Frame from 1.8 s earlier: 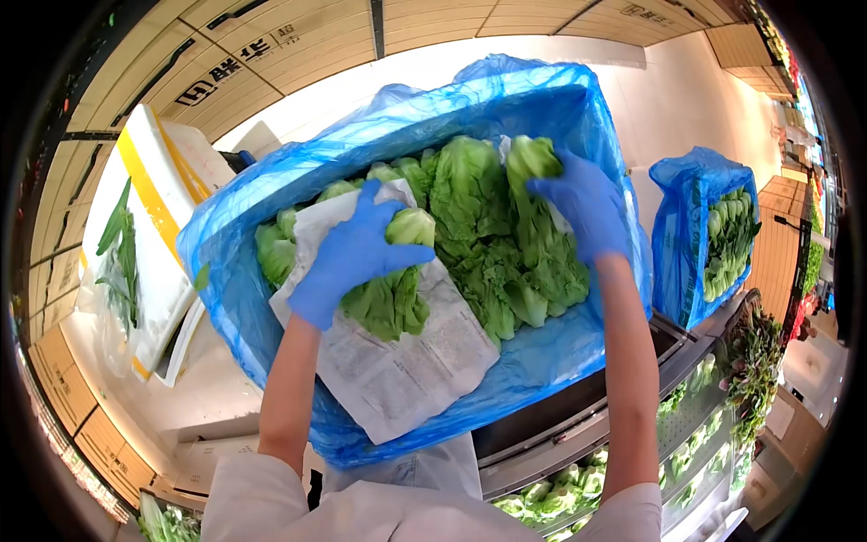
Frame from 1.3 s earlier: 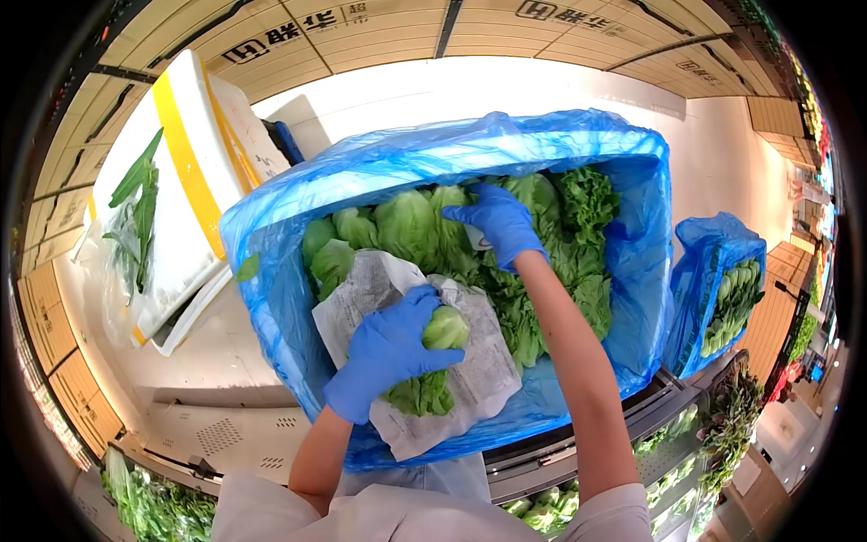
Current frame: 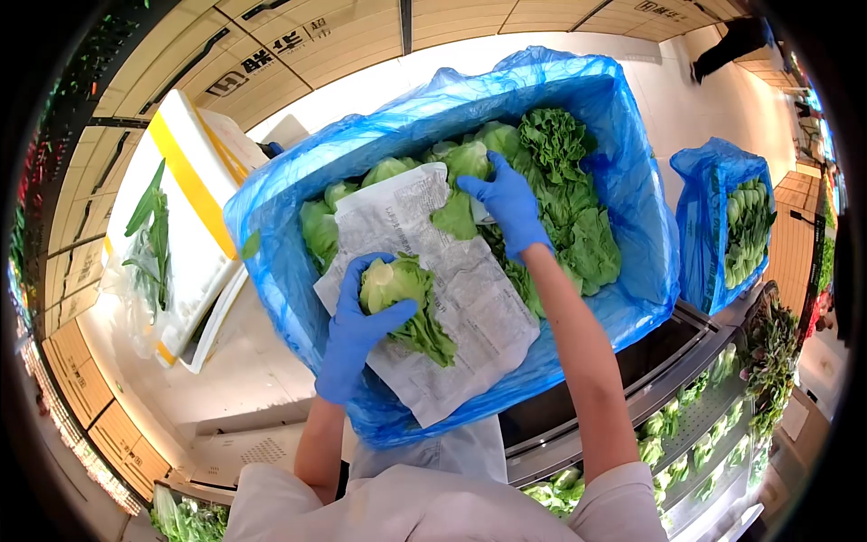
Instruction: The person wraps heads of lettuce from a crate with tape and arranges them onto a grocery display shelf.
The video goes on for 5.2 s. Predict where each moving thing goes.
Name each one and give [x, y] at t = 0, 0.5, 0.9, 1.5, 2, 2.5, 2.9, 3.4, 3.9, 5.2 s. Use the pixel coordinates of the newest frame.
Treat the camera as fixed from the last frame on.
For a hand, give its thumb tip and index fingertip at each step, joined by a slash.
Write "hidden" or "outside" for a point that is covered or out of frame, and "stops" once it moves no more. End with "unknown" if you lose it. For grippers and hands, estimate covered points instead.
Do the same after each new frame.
green lettuce head: [404, 301] [407, 300] [459, 404] [468, 429] [477, 523] [587, 534] outside outside outside outside
green lettuce head: [463, 187] [603, 239] [563, 390] [559, 431] [566, 519] outside outside outside outside outside
roll of clear tape: [481, 210] [633, 296] [609, 394] [604, 427] [607, 502] outside outside outside outside outside
left hand: [413, 307]/[387, 260] [357, 268]/[382, 243] [472, 357]/[500, 289] [469, 450]/[458, 331] outside/[532, 384] [627, 534]/[628, 470] outside outside outside outside
right hand: [458, 182]/[490, 155] [635, 257]/[656, 214] [575, 377]/[569, 291] [564, 408]/[577, 310] [566, 505]/[569, 408] [629, 535]/[640, 492] outside outside outside outside

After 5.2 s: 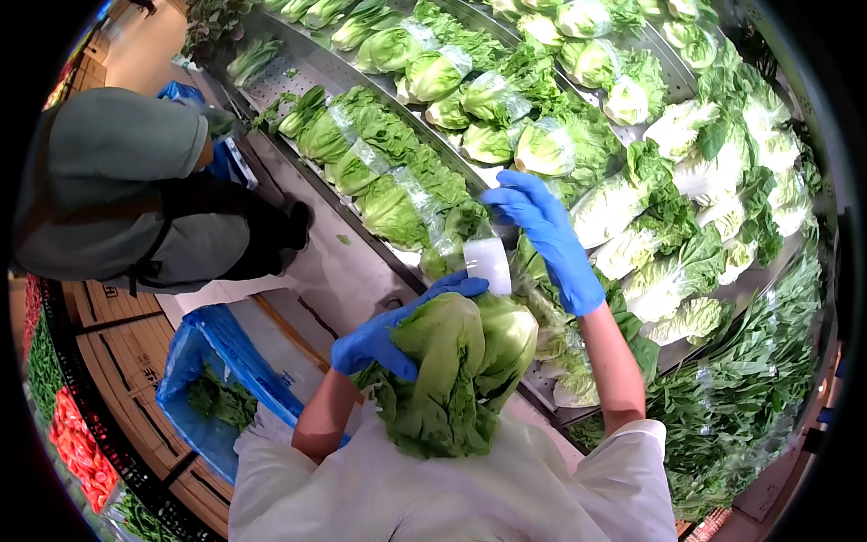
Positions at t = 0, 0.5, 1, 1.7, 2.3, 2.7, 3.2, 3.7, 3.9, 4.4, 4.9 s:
green lettuce head: [436, 369] [459, 345] [446, 300] [434, 299] [440, 295] [437, 292] [432, 298] [432, 286] [431, 288] [433, 282] [426, 276]
green lettuce head: [503, 352] [509, 321] [481, 271] [462, 264] [464, 247] [461, 254] [457, 257] [456, 244] [454, 246] [461, 237] [455, 235]
roll of clear tape: [488, 267] [508, 226] [482, 313] [448, 306] [425, 314] [451, 301] [441, 310] [452, 300] [452, 299] [440, 298] [452, 293]
left hand: [428, 372]/[477, 293] [454, 367]/[478, 273] [434, 280]/[459, 263] [423, 285]/[440, 261] [452, 285]/[452, 245] [439, 291]/[418, 236] [430, 295]/[429, 250] [441, 283]/[407, 232] [418, 268]/[421, 238] [419, 258]/[439, 229] [444, 270]/[401, 214]
right hand: [514, 199]/[503, 190] [523, 224]/[518, 211] [471, 317]/[473, 300] [439, 287]/[435, 284] [412, 296]/[417, 295] [432, 283]/[465, 293] [426, 279]/[446, 294] [438, 276]/[460, 286] [439, 269]/[458, 285] [430, 260]/[444, 273] [445, 266]/[459, 273]

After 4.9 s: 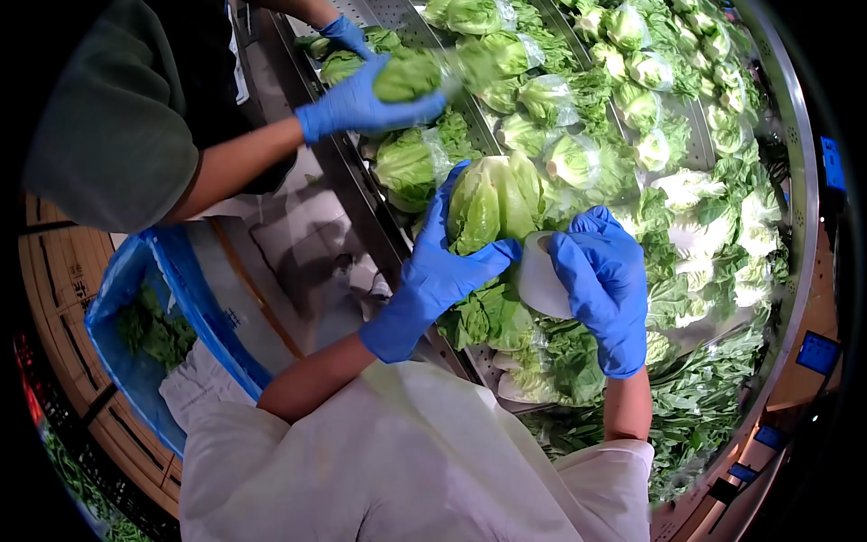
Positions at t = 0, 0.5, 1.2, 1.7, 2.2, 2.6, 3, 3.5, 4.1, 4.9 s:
green lettuce head: [482, 247] [489, 260] [546, 345] [569, 348] [556, 338] [552, 344] [507, 356] [392, 375] [282, 370] [244, 391]
green lettuce head: [526, 217] [535, 241] [590, 347] [608, 351] [595, 338] [594, 346] [543, 349] [441, 351] [293, 341] hidden
roll of clear tape: [547, 275] [576, 279] [588, 270] [609, 285] [591, 274] [593, 279] [529, 258] [347, 257] [323, 417] [245, 421]
left hand: [511, 248]/[467, 176] [487, 257]/[483, 222] [536, 369]/[570, 290] [556, 375]/[595, 302] [543, 362]/[580, 289] [537, 372]/[581, 300] [505, 372]/[538, 283] [389, 392]/[355, 295] [267, 376]/[249, 313] [207, 409]/[217, 311]
right hand: [555, 249]/[554, 257] [571, 271]/[569, 271] [583, 290]/[590, 275] [624, 280]/[621, 262] [598, 264]/[595, 259] [615, 250]/[608, 244] [561, 275]/[554, 262] [423, 239]/[403, 228] [317, 429]/[313, 383] [210, 411]/[236, 390]

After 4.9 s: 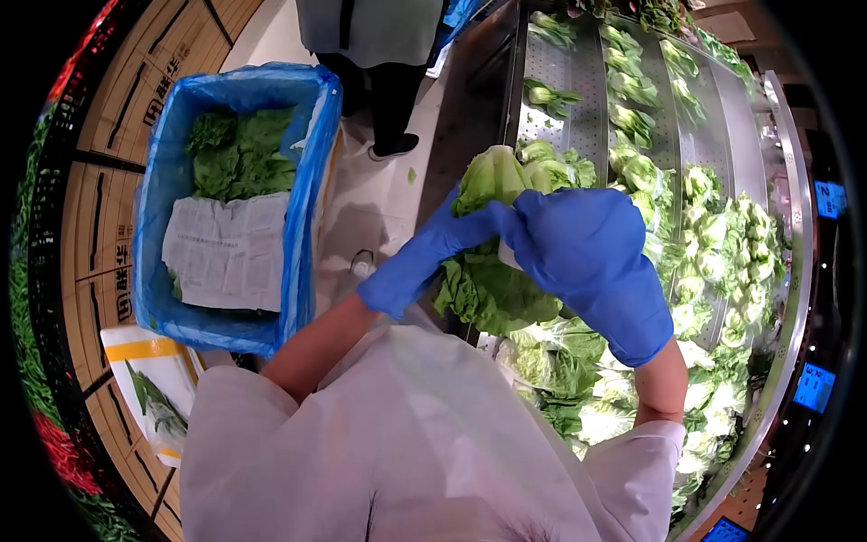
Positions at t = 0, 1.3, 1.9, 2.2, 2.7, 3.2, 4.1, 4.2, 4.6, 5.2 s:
green lettuce head: [490, 237] [519, 279] [338, 322] [317, 305] [452, 342] [488, 386] [492, 384] [490, 382] [481, 355] [537, 295]
green lettuce head: hidden [567, 242] [448, 257] [366, 269] [511, 351] [523, 404] [517, 378] [516, 376] [514, 365] [565, 319]
roll of clear tape: [512, 251] [564, 285] [435, 240] [408, 280] [511, 379] [511, 325] [520, 320] [519, 320] [554, 308] [588, 365]
left hand: [498, 215]/[502, 180] [542, 266]/[537, 222] [321, 286]/[327, 249] [295, 283]/[322, 244] [452, 314]/[463, 305] [514, 389]/[510, 372] [523, 404]/[502, 374] [522, 400]/[502, 377] [510, 350]/[505, 336] [561, 282]/[548, 285]
right hand: [496, 219]/[536, 226] [577, 258]/[579, 274] [411, 224]/[419, 215] [375, 288]/[404, 263] [518, 386]/[492, 347] [526, 321]/[508, 321] [517, 349]/[510, 315] [520, 350]/[512, 316] [564, 323]/[550, 304] [589, 367]/[574, 369]

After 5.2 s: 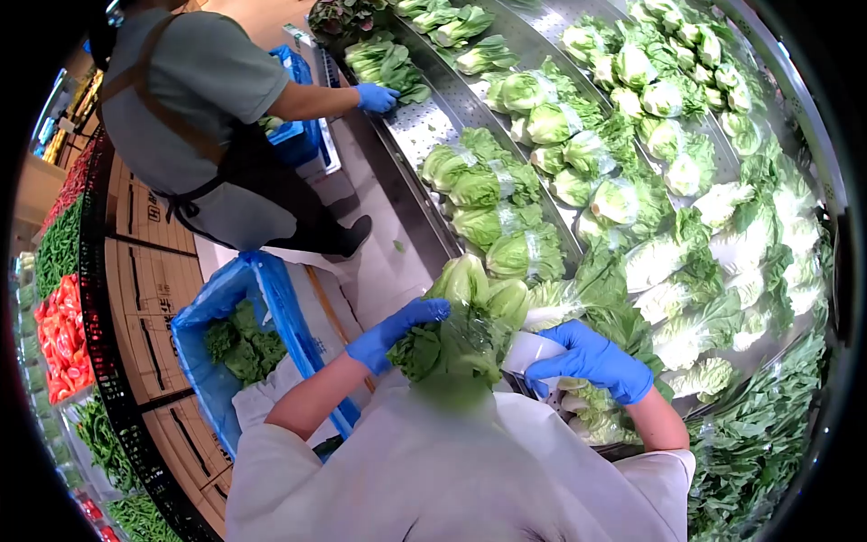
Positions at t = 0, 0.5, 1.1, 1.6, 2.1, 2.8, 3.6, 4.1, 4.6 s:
green lettuce head: [450, 325] [493, 330] [500, 394] [471, 408] [448, 400] [513, 394] [484, 362] [491, 336] [512, 385]
green lettuce head: [497, 322] [543, 339] [537, 399] hidden hidden [562, 405] [545, 365] [534, 341] [545, 392]
roll of clear tape: [532, 359] [562, 371] [515, 308] [506, 325] [480, 355] [538, 345] [538, 331] [563, 368] [537, 313]
left hand: [449, 306]/[470, 300] [489, 307]/[499, 297] [524, 403]/[514, 370] [484, 425]/[470, 373] [465, 369]/[474, 348] [516, 393]/[530, 359] [507, 327]/[511, 322] [486, 309]/[495, 303] [527, 398]/[526, 361]
right hand: [526, 366]/[524, 371] [557, 385]/[562, 359] [540, 324]/[510, 317] [518, 341]/[496, 313] [482, 387]/[459, 357] [551, 382]/[535, 359] [550, 372]/[531, 328] [558, 385]/[556, 368] [550, 335]/[525, 319]

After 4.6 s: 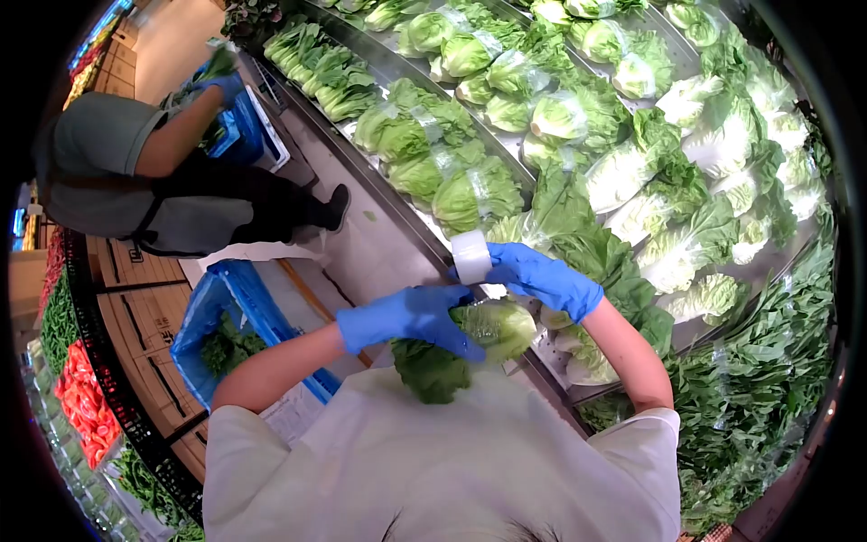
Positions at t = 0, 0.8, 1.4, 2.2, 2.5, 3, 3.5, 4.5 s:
green lettuce head: [458, 341] [424, 290] [396, 266] [272, 395] [336, 218] [438, 142] outside [649, 47]
green lettuce head: [499, 344] [470, 289] [456, 267] [248, 326] [397, 225] [493, 151] [670, 10] [666, 57]
roll of clear tape: [470, 257] [518, 298] [528, 285] [541, 206] [595, 203] [606, 139] [634, 194] [616, 205]
left hand: [473, 356]/[474, 312] [416, 301]/[433, 270] [373, 245]/[408, 233] [235, 326]/[302, 354] [321, 196]/[371, 185] [417, 105]/[468, 110] [615, 14]/outside [638, 59]/[665, 37]
right hand: [487, 280]/[460, 266] [504, 307]/[509, 290] [512, 292]/[518, 276] [524, 186]/[532, 200] [634, 173]/[613, 168] [634, 125]/[599, 113] [665, 186]/[647, 176] [645, 208]/[633, 198]

